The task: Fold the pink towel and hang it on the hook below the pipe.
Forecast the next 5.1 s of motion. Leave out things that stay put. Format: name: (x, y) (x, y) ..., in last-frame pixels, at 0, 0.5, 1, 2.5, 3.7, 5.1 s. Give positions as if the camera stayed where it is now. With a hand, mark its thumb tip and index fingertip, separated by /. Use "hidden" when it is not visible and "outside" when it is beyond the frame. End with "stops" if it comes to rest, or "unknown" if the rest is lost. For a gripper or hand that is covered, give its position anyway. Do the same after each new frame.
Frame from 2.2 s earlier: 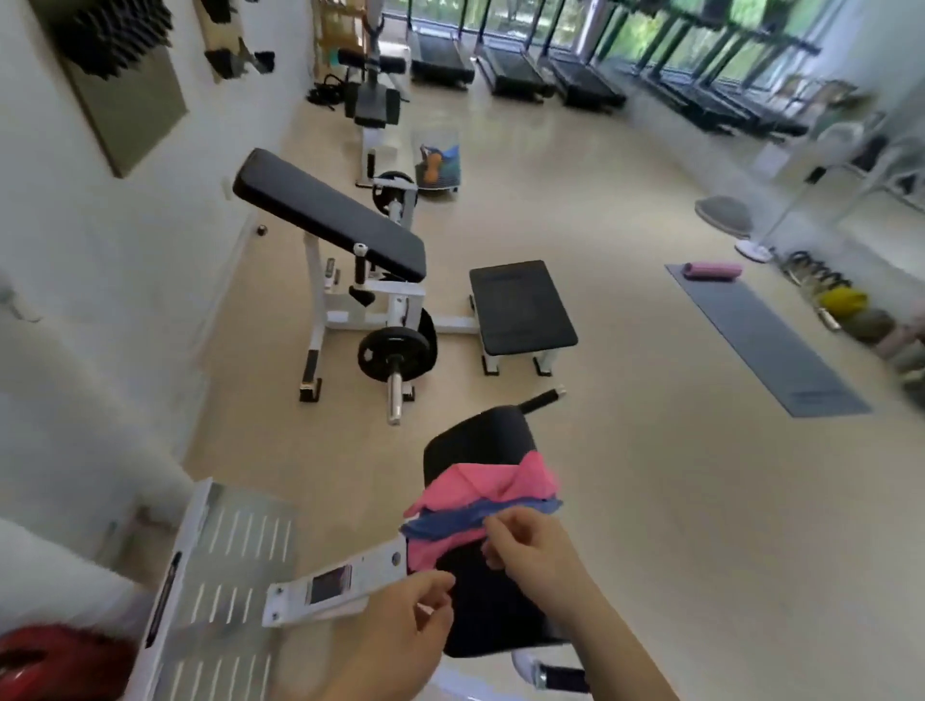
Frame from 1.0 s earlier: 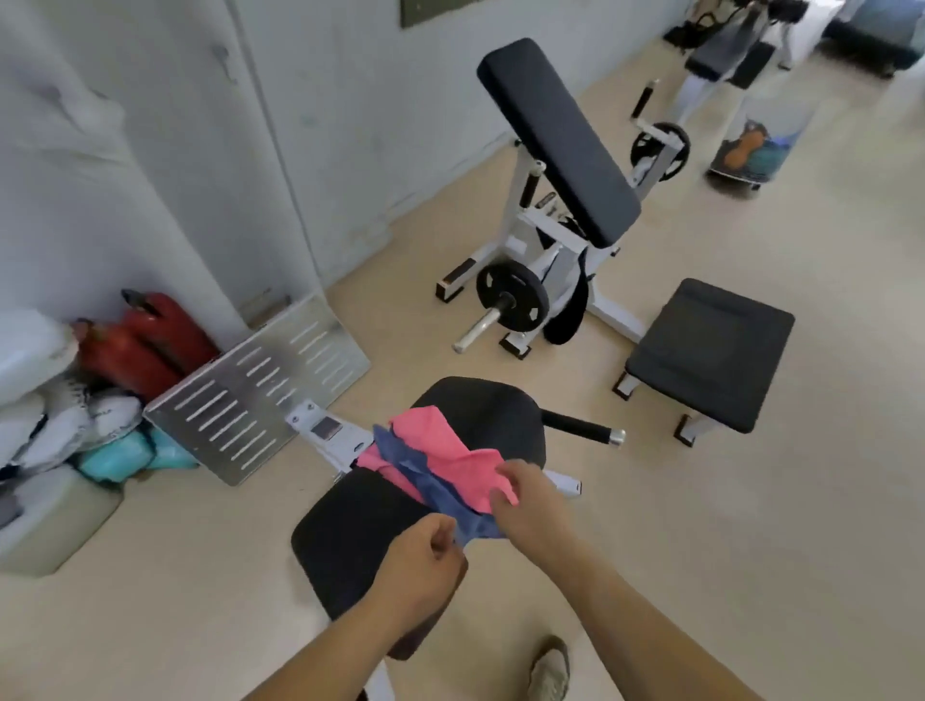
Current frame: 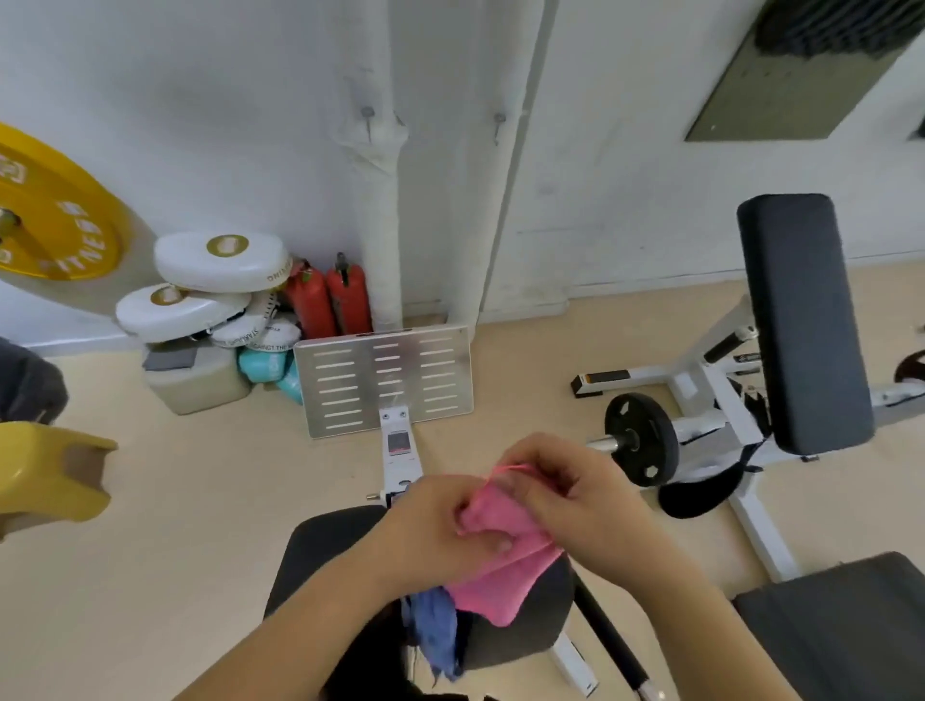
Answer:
pink towel: (506, 554) (516, 446) (468, 454) (466, 548) (379, 439) (401, 590)
left hand: (507, 538)/(504, 523) (395, 521)/(392, 513) (475, 422)/(478, 432) (437, 509)/(447, 486) (232, 378)/(256, 369) (276, 593)/(285, 593)
right hand: (500, 478)/(495, 482) (614, 326)/(609, 329) (534, 375)/(539, 383) (446, 506)/(431, 518) (459, 425)/(477, 424) (464, 524)/(466, 537)

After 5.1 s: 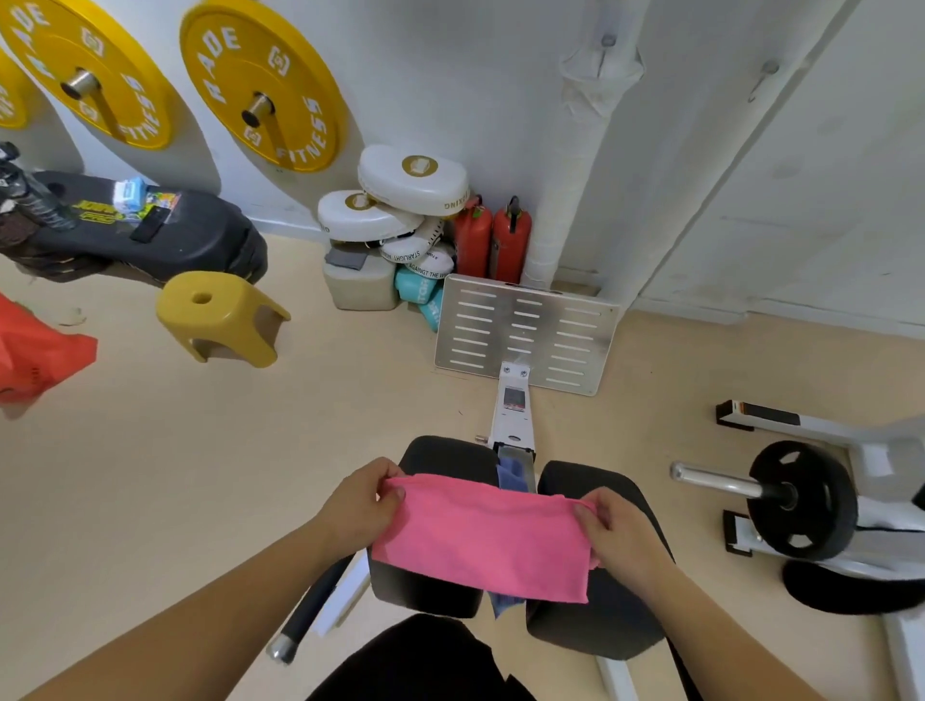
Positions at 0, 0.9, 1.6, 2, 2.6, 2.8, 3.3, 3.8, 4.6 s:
pink towel: (486, 536) (482, 518) (454, 514) (452, 506) (461, 586) (419, 689) outside outside outside
left hand: (393, 490)/(401, 493) (415, 499)/(406, 486) (430, 482)/(426, 495) (454, 534)/(477, 511) (422, 631)/(429, 591) outside/(366, 696) outside outside outside
right hand: (579, 506)/(579, 520) (558, 499)/(570, 499) (490, 508)/(494, 510) (478, 503)/(477, 509) (507, 598)/(500, 576) outside outside outside outside

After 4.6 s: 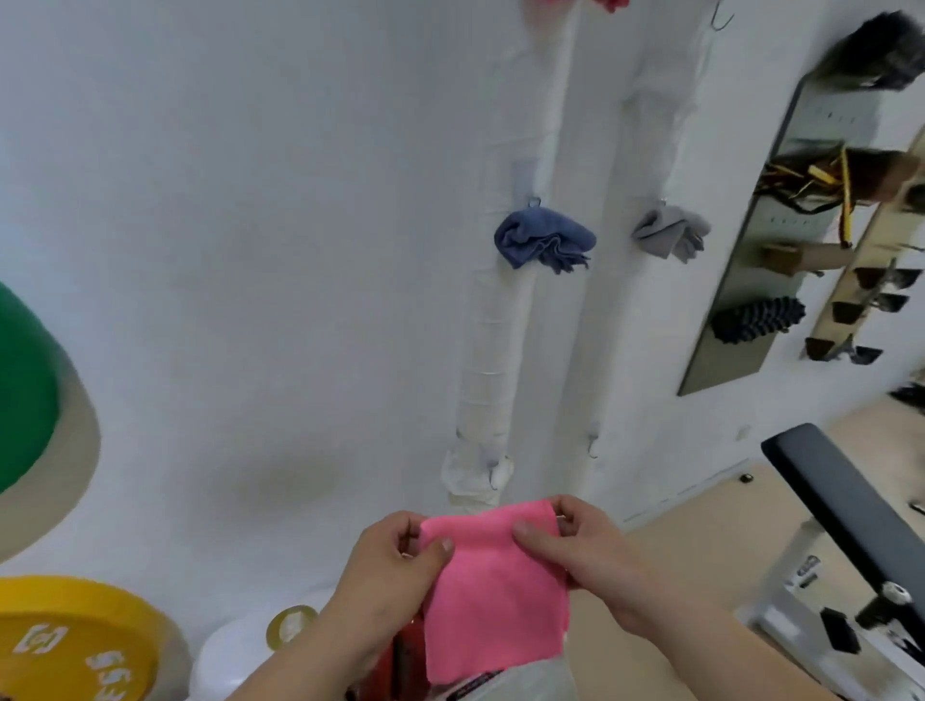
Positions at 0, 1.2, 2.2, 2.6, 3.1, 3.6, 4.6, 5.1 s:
pink towel: (493, 593) (501, 501) (509, 497) (502, 477) (496, 503) stops
left hand: (446, 546)/(445, 549) (477, 469)/(484, 459) (500, 466)/(501, 464) (494, 466)/(485, 456) (481, 491)/(475, 491) (499, 481)/(491, 478) stops
right hand: (516, 526)/(524, 523) (532, 483)/(525, 470) (524, 457)/(520, 468) (525, 467)/(517, 446) (511, 477)/(512, 473) (506, 478)/(503, 485) (500, 478)/(489, 475) (503, 479)/(495, 474)

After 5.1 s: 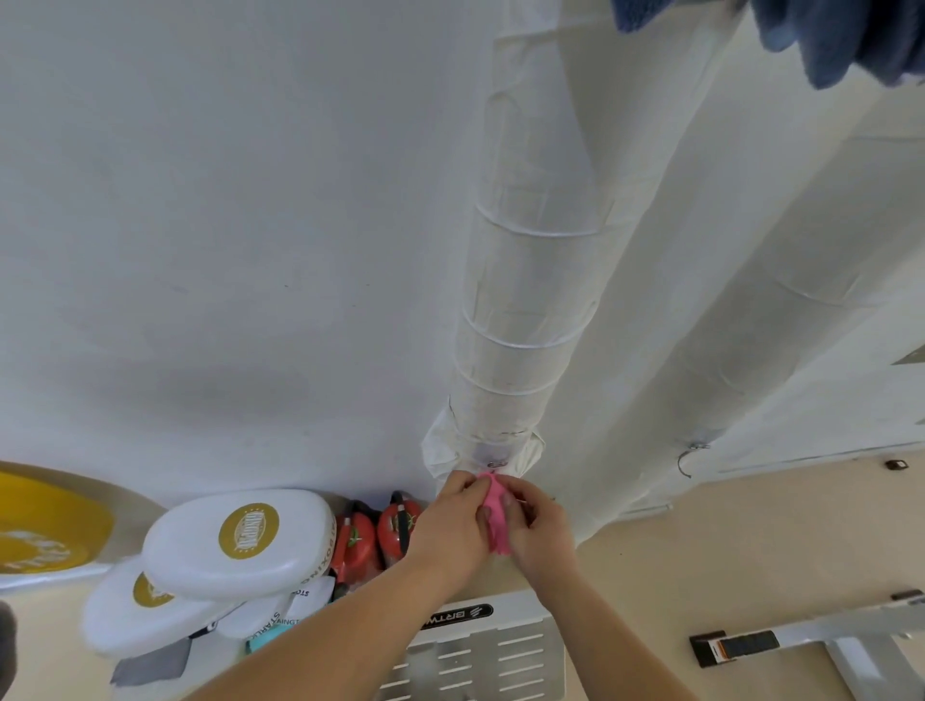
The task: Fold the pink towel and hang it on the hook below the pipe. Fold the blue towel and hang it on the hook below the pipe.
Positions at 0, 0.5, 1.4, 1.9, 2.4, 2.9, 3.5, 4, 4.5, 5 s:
left hand: (485, 502)/(493, 476) (478, 490)/(487, 469) outside unknown
right hand: (505, 495)/(494, 483) (520, 486)/(510, 475) outside unknown

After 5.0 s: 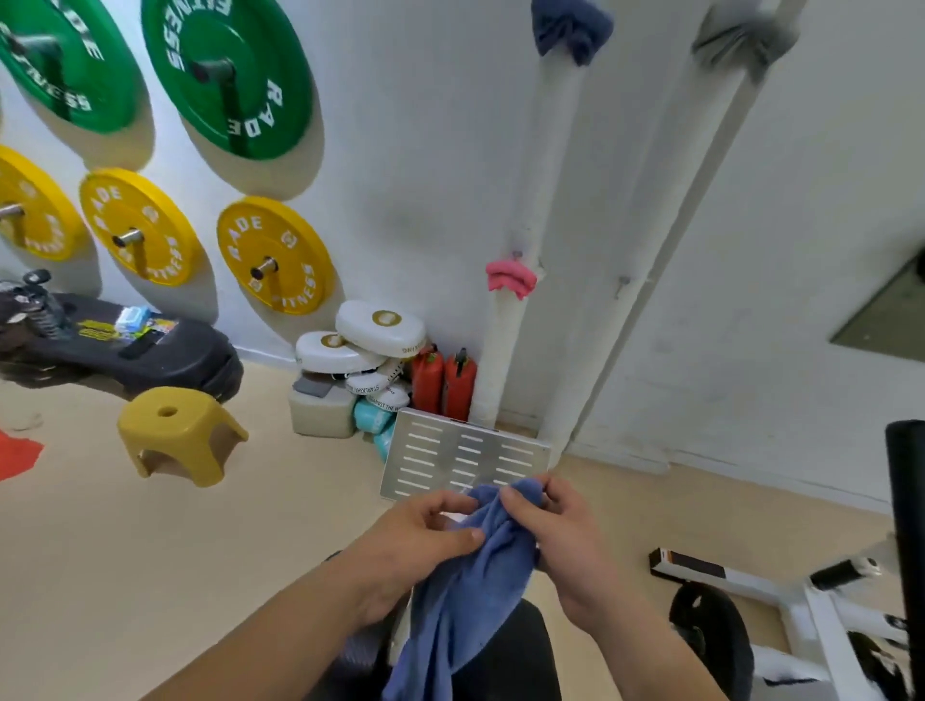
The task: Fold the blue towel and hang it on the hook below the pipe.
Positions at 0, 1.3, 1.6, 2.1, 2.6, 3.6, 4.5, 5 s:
blue towel: (470, 585) (463, 540) (461, 593) (441, 616) (447, 662) (416, 573) (334, 558) (368, 578)
left hand: (486, 535)/(489, 516) (333, 548)/(314, 538) (371, 590)/(356, 594) (423, 591)/(440, 582) (427, 606)/(448, 595) (371, 451)/(389, 467) (367, 493)/(381, 512) (278, 435)/(300, 442)
right hand: (503, 494)/(508, 499) (741, 462)/(743, 477) (549, 571)/(569, 562) (451, 583)/(453, 569) (446, 597)/(427, 586) (455, 603)/(454, 590) (401, 596)/(418, 512) (461, 565)/(447, 572)

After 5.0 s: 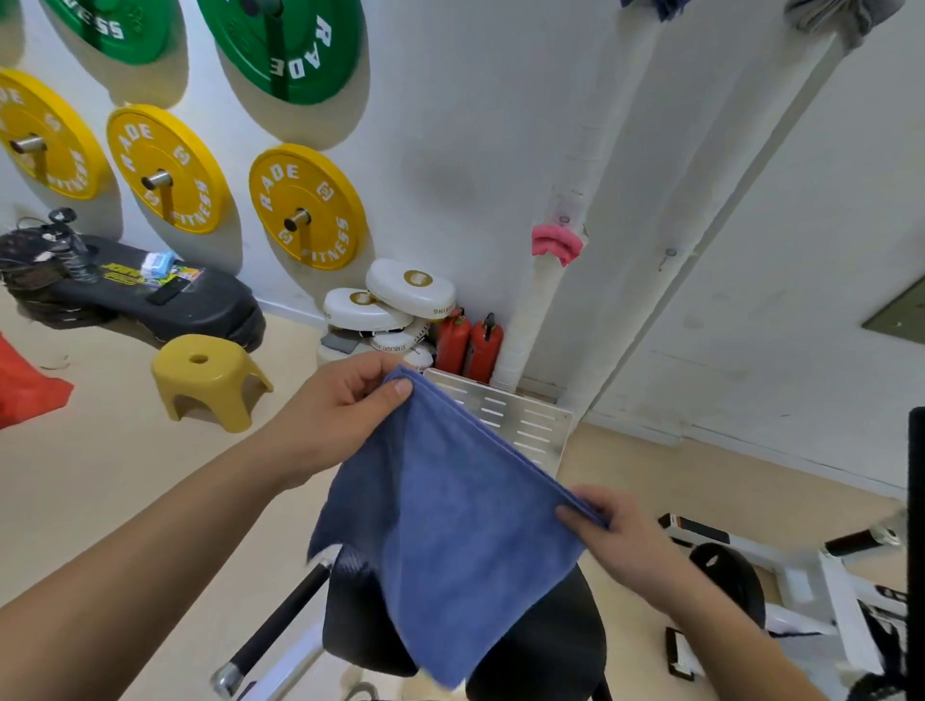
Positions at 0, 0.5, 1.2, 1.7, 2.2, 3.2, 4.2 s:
blue towel: (452, 520) (444, 464) (394, 543) (397, 562) (394, 566) (387, 560) (420, 549)
left hand: (404, 378)/(425, 386) (348, 442)/(360, 448) (320, 486)/(326, 498) (351, 511)/(349, 533) (343, 543)/(334, 550) (328, 560)/(337, 557) (404, 518)/(410, 507)
right hand: (557, 510)/(544, 516) (543, 512)/(523, 501) (478, 535)/(476, 534) (452, 534)/(450, 534) (448, 545)/(456, 547) (453, 542)/(462, 542) (450, 548)/(439, 550)

